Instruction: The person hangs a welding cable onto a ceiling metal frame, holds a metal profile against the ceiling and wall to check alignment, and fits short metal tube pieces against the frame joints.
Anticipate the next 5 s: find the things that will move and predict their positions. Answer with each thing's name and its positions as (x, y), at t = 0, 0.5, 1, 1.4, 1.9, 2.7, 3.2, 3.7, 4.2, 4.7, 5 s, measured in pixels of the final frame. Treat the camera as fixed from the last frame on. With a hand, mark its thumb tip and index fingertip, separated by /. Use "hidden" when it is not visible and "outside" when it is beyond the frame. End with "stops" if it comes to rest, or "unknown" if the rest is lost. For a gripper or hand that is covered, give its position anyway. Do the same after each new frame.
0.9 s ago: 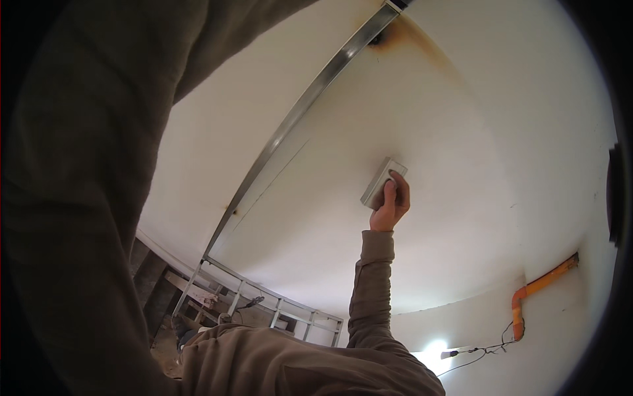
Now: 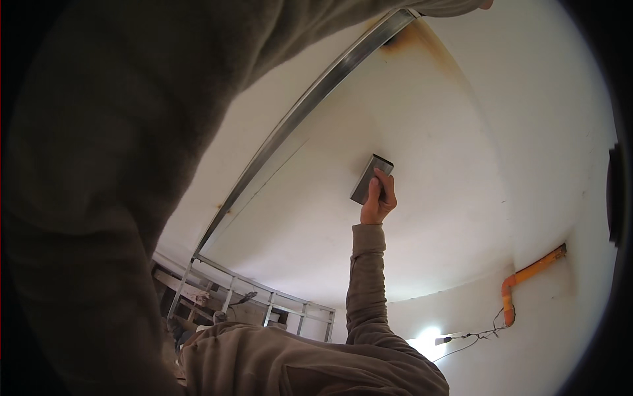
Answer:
short rectangular metal tube: (372, 179) (376, 182) (402, 120) (405, 80) (409, 68) (419, 112) outside outside outside outside outside
right hand: (375, 176)/(374, 169) (379, 180)/(379, 171) (410, 124)/(416, 110) (413, 79)/(420, 75) (412, 65)/(414, 60) (429, 109)/(425, 98) (423, 4)/outside (471, 12)/outside (420, 2)/outside outside outside

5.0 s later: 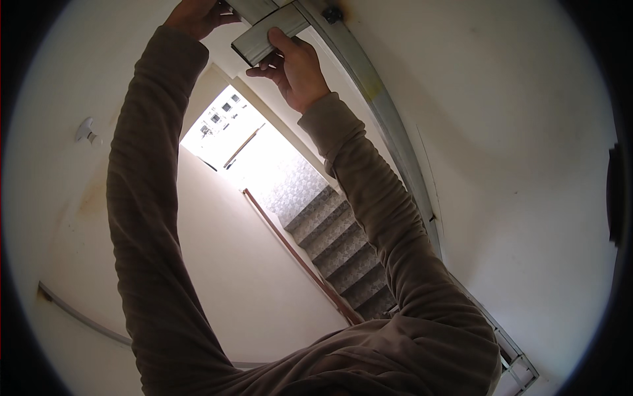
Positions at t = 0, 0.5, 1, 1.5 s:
short rectangular metal tube: (270, 33) (270, 36) (276, 35) (289, 42)
long metal profile: (255, 10) (255, 11) (261, 8) outside
right hand: (274, 29)/(262, 38) (274, 28)/(263, 37) (285, 19)/(269, 24) (303, 24)/(286, 21)

